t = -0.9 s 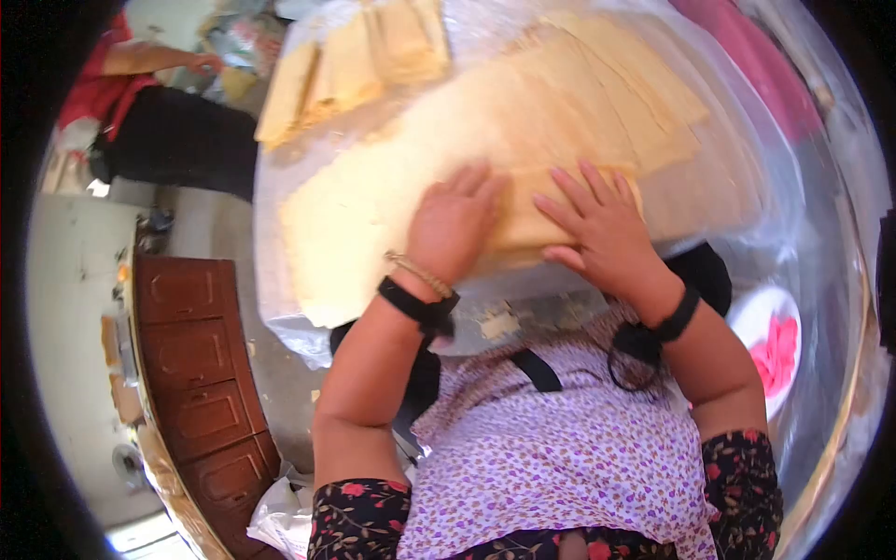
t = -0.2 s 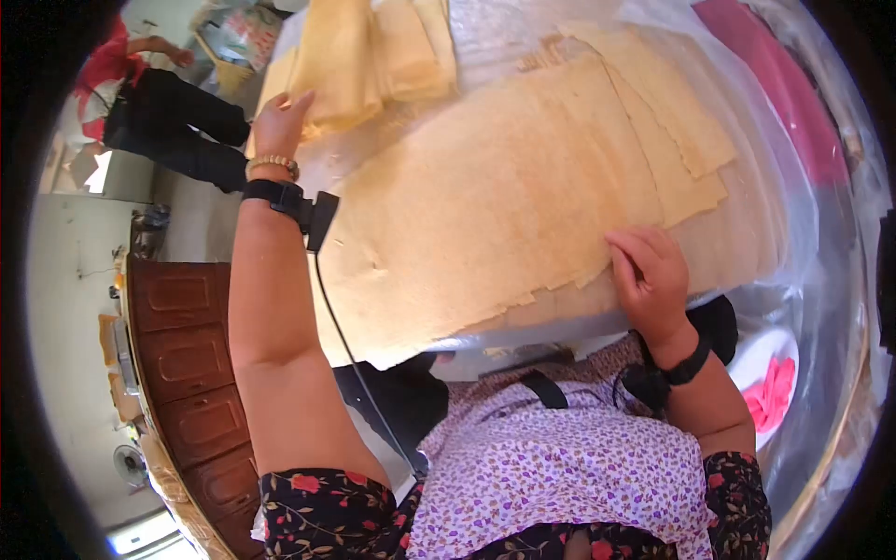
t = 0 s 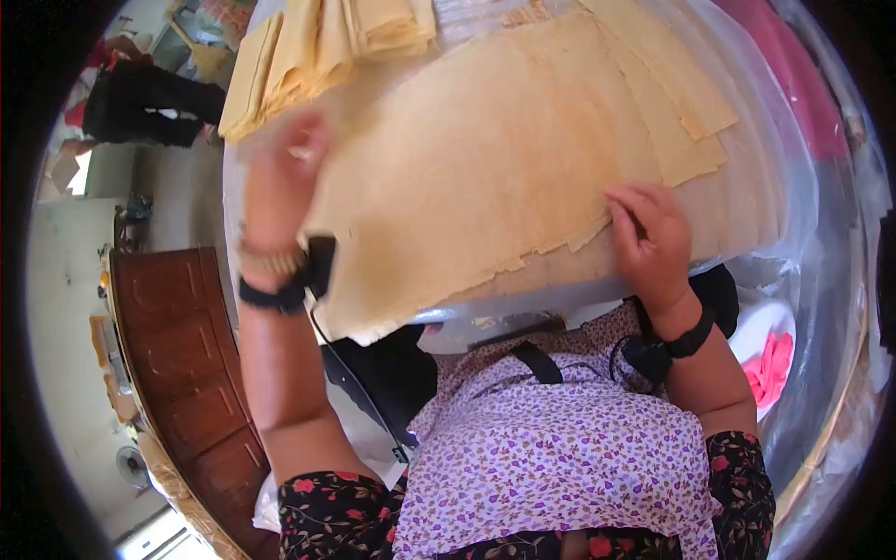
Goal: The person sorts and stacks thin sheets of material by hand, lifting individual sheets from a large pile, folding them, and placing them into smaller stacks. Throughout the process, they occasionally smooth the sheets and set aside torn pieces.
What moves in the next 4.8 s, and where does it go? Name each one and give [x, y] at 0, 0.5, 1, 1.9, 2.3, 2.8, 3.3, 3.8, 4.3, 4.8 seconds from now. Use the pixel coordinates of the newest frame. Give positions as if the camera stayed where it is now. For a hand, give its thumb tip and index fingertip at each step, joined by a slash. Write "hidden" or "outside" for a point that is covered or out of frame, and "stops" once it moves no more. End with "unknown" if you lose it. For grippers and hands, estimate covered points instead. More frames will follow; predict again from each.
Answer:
large thin yellow sheet: [483, 165] [483, 165] [380, 234] [371, 171] [434, 77] [654, 46] [785, 50] [537, 96] [478, 149] [457, 139]
left hand: [331, 139]/[322, 119] [350, 304]/[340, 283] [343, 285]/[339, 269] [302, 259]/[266, 243] [344, 237]/[343, 229] [354, 218]/[348, 222] [352, 210]/[342, 217] [348, 221]/[346, 180] [385, 195]/[306, 174] [380, 172]/[308, 172]
right hand: [622, 207]/[618, 192] [609, 190]/[604, 177] [556, 235]/[547, 227] [341, 222]/[368, 216] [380, 66]/[392, 68] unknown

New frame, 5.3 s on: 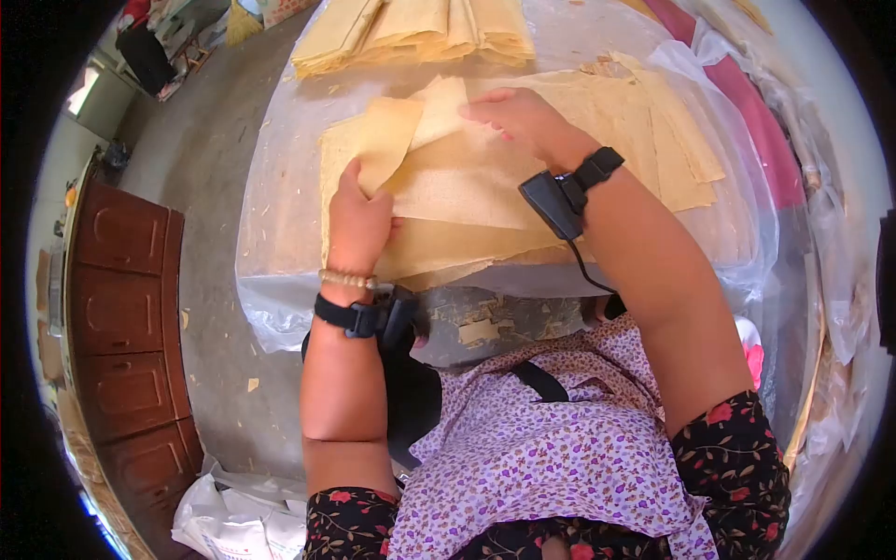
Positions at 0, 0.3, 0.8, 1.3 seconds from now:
large thin yellow sheet: [497, 161] [455, 160] [485, 159] [533, 181]
left hand: [379, 189]/[351, 159] [343, 188]/[344, 199] [350, 195]/[369, 208] [393, 236]/[408, 254]
right hand: [461, 112]/[471, 106] [434, 57]/[442, 57] [534, 176]/[500, 196] [645, 261]/[605, 277]

